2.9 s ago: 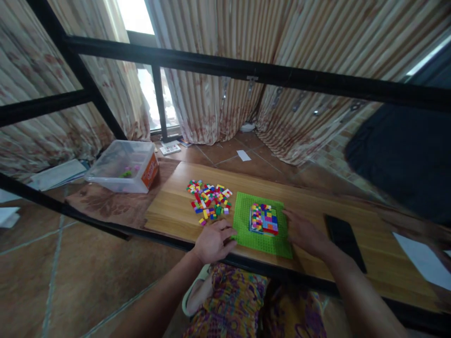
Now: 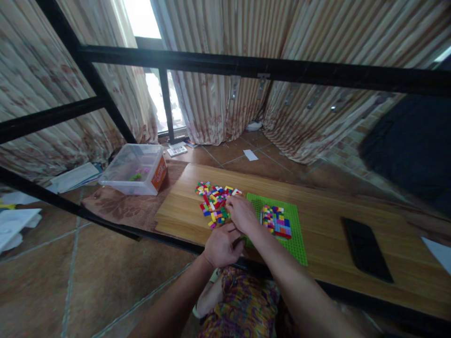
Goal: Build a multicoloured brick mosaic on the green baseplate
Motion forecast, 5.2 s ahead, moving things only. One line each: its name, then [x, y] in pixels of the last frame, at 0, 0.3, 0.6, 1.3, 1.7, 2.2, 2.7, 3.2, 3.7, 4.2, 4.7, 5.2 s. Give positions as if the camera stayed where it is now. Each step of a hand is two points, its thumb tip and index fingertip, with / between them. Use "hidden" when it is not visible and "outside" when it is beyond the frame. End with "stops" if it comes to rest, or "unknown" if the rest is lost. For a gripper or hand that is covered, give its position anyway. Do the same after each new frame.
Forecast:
small pale yellow brick: hidden [271, 206] [294, 209] [284, 207] stops
left hand: [241, 244]/[246, 240] [242, 241]/[244, 238] [241, 239]/[244, 238] [242, 237]/[244, 238] [243, 238]/[244, 238] [241, 239]/[243, 239] [241, 240]/[242, 240] [241, 240]/[242, 240] [242, 237]/[243, 238] stops
right hand: [228, 206]/[224, 208] [272, 209]/[266, 205] [295, 211]/[291, 210] [284, 210]/[280, 207] [284, 210]/[280, 208] [287, 210]/[286, 202] [279, 202]/[274, 207] [284, 203]/[276, 206] [322, 247]/[310, 238] [325, 247]/[310, 241] [329, 250]/[316, 241] [333, 253]/[320, 245]

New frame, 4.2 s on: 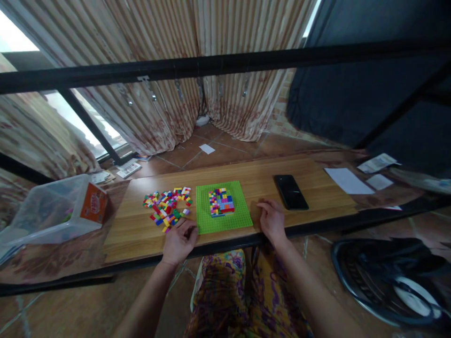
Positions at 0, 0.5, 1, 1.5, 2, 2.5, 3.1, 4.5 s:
right hand: [263, 207]/[255, 207] [267, 208]/[259, 205] [269, 209]/[261, 207] [267, 214]/[257, 213] [271, 213]/[263, 211] [267, 217]/[257, 215] [269, 218]/[259, 213] [188, 213]/[183, 216]

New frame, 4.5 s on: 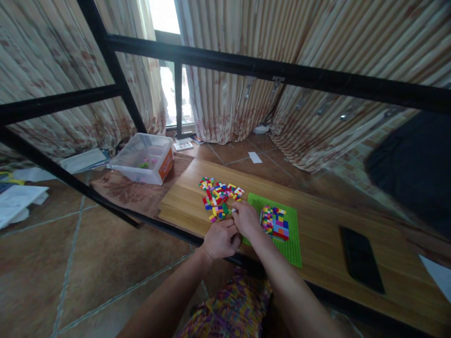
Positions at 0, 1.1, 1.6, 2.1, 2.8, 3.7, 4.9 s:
small white brick: [233, 210] [304, 225] [295, 212] [290, 210] [289, 211] hidden [287, 213]
right hand: [236, 211]/[230, 211] [303, 227]/[301, 224] [295, 214]/[291, 212] [289, 213]/[283, 211] [287, 212]/[282, 211] [268, 191]/[265, 195] [239, 190]/[242, 192]

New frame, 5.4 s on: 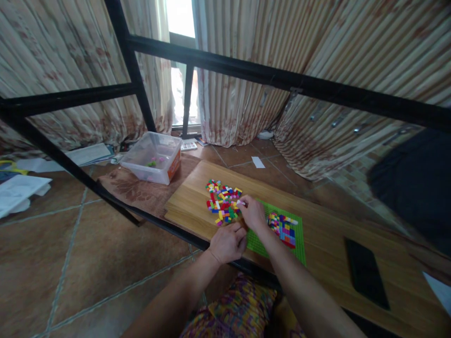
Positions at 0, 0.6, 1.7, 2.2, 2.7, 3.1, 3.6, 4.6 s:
white and pink brick piece: [241, 203] [243, 221] [234, 218] stops
left hand: [244, 239]/[244, 241] [240, 225]/[241, 225] [238, 219]/[235, 223] [240, 222]/[237, 220] stops
right hand: [240, 204]/[238, 203] [245, 223]/[242, 214] [243, 221]/[239, 221] [242, 226]/[238, 226] [239, 222]/[236, 222] [238, 224]/[234, 224] [252, 227]/[246, 226] [246, 223]/[242, 223]

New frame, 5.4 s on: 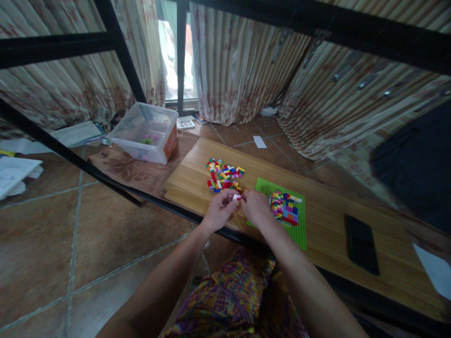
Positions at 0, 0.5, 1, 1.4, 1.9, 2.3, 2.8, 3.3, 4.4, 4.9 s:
right hand: [242, 199]/[241, 202] [241, 199]/[241, 202] [241, 198]/[239, 201] [240, 199]/[238, 200] [238, 200]/[235, 200] [252, 201]/[247, 200] [247, 205]/[240, 201] [244, 204]/[238, 205] stops

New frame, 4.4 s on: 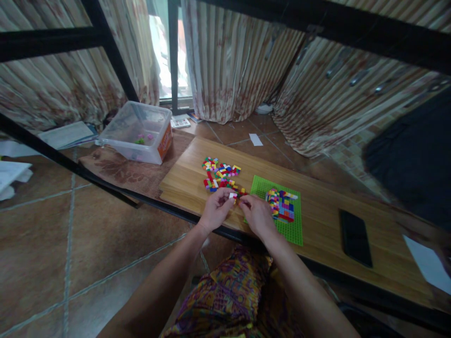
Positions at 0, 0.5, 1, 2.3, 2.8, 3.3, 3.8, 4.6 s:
tiny pink brick: hidden hidden hidden [239, 202] [237, 203] [249, 205] [297, 202] [281, 191]
left hand: [237, 199]/[235, 197] [237, 199]/[235, 196] [237, 200]/[235, 196] [238, 199]/[236, 206] [236, 201]/[232, 209] [239, 200]/[236, 204] stops
right hand: [241, 203]/[237, 203] [240, 204]/[236, 205] [239, 205]/[233, 207] [239, 205]/[238, 194] [237, 204]/[232, 202] [253, 209]/[249, 207] [299, 204]/[293, 202] [282, 193]/[278, 193]

